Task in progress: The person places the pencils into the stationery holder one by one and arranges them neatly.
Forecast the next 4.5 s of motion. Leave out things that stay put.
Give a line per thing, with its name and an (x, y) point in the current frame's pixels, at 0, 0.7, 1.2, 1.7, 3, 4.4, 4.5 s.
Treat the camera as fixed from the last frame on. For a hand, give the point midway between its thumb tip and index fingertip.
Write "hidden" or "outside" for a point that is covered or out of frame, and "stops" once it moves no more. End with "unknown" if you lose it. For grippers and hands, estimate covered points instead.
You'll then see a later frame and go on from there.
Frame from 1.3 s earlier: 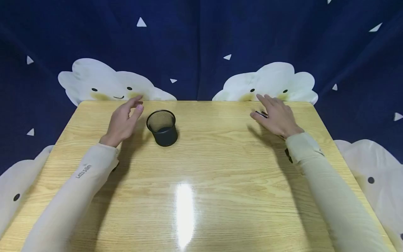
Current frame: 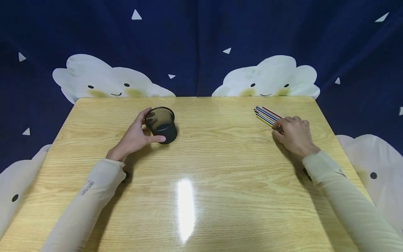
black mesh pencil holder: (161, 125) (161, 125) (161, 125) (161, 125) (206, 132) stops
left hand: (159, 121) (164, 124) (164, 124) (163, 124) (208, 132) stops

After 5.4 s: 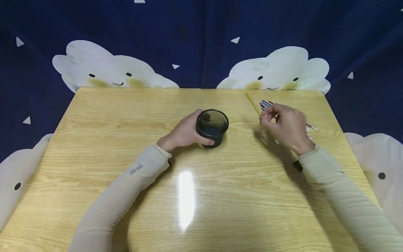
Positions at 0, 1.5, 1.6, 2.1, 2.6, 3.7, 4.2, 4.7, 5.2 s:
yellow pencil: (262, 118) (228, 85) (226, 86) (218, 92) (215, 99) (205, 114) (204, 116) stops
right hand: (266, 116) (230, 88) (229, 88) (221, 93) (219, 100) (209, 114) stops

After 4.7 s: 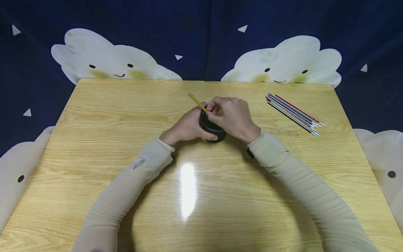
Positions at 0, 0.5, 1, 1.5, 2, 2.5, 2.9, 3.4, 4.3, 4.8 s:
right hand: (211, 112) (211, 111) (221, 106) (235, 105) (245, 106) (255, 105) (261, 104) (274, 106) (286, 113) (288, 115)

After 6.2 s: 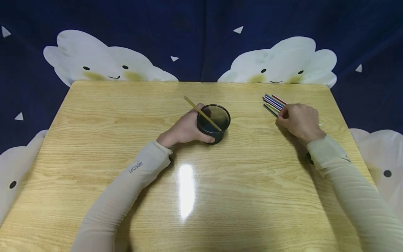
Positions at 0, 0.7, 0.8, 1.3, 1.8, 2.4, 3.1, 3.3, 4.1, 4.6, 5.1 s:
black pencil: (285, 123) (271, 115) (267, 114) (249, 105) (240, 96) (230, 86) (219, 90) (217, 94) (210, 103) (207, 107) (205, 109)
right hand: (283, 118) (272, 112) (269, 110) (252, 102) (243, 93) (235, 83) (223, 88) (220, 92) (213, 100) (208, 105) (207, 107)

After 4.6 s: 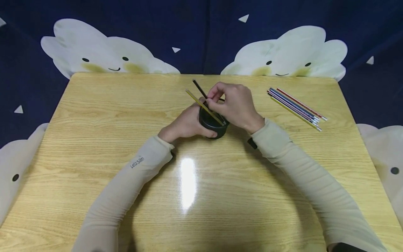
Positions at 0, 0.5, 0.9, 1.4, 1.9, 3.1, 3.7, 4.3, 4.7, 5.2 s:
yellow pencil: (295, 114) (295, 114) (295, 114) (295, 114) (295, 114) (295, 114) (294, 115) (277, 113) (262, 109) (248, 96)
right hand: (211, 99) (210, 102) (209, 102) (225, 98) (257, 100) (291, 110) (290, 110) (276, 106) (262, 103) (250, 92)

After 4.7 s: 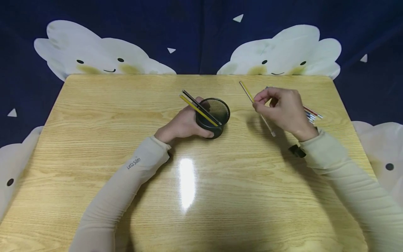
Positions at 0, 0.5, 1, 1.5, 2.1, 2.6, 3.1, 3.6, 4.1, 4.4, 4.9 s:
yellow pencil: (257, 108) (242, 96) (232, 82) (221, 79) (212, 92) (208, 99) (204, 102) stops
right hand: (257, 102) (245, 92) (236, 81) (226, 77) (215, 89) (209, 96) (205, 99) (205, 100) (216, 97) (230, 99) (246, 108)

